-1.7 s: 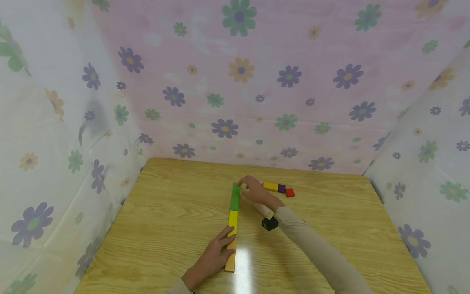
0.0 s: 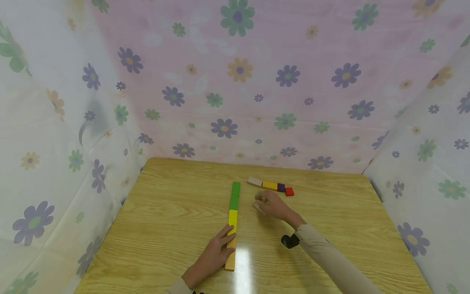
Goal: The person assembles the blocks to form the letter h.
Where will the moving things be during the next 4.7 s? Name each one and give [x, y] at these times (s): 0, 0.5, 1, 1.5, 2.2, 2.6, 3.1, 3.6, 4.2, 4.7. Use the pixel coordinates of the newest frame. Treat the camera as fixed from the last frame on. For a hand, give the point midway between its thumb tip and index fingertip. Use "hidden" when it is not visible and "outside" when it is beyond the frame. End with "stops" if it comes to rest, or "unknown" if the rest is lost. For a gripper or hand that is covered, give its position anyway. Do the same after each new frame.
plain wooden rectangular block: [259, 208] [260, 206] [259, 208] [257, 211] [264, 215] [267, 220] [267, 232] [266, 240] [267, 249] [268, 256]
right hand: [261, 202] [266, 209] [262, 210] [258, 212] [265, 217] [268, 222] [267, 233] [267, 242] [268, 251] [269, 258]

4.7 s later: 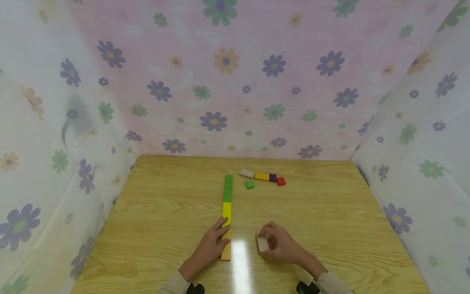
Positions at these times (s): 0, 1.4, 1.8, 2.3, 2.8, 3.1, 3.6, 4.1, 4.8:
right hand: [264, 245] [265, 252] [264, 245] [265, 230] [265, 217] [263, 212] [259, 204] [258, 197] [255, 188]

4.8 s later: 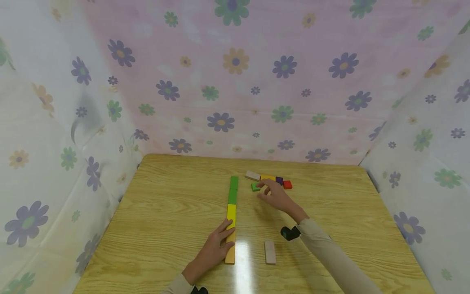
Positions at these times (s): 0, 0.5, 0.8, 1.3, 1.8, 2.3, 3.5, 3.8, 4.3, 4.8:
right hand: [261, 191] [257, 185] [257, 181] [254, 176] [254, 176] [252, 178] [249, 179] [254, 183] stops

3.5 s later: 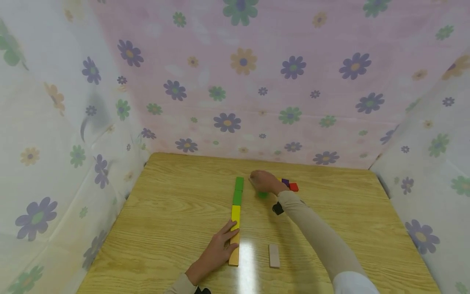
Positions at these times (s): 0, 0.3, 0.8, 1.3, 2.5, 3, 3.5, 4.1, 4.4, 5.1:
plain wooden rectangular block: [253, 182] [254, 183] [256, 181] [258, 185] [267, 203] [268, 210] [271, 217] [273, 225] [273, 228] [274, 232]
right hand: [254, 181] [259, 184] [260, 184] [259, 187] [270, 206] [272, 212] [274, 220] [276, 228] [276, 232] [277, 236]

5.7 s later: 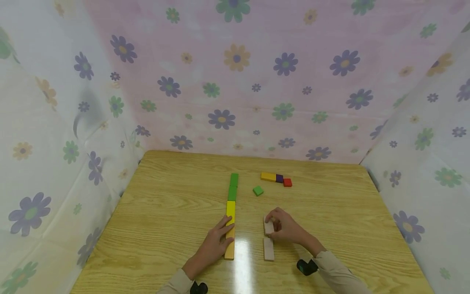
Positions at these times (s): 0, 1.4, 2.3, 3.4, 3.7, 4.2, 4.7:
right hand: [271, 231] [269, 232] [273, 224] [280, 198] [280, 194] [279, 188] [280, 179]

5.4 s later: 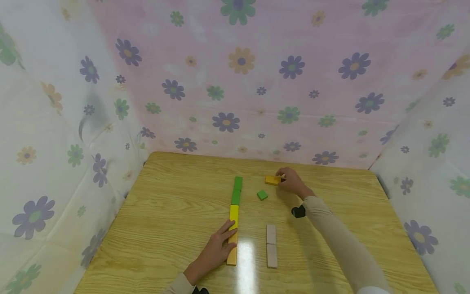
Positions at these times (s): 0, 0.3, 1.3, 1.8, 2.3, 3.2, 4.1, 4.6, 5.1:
orange-yellow rectangular block: [272, 180] [272, 180] [275, 176] [272, 182] [269, 186] [256, 196] [249, 205] [247, 207] [247, 210]
right hand: [282, 181] [280, 181] [282, 180] [280, 186] [277, 191] [264, 201] [257, 209] [255, 212] [254, 214]

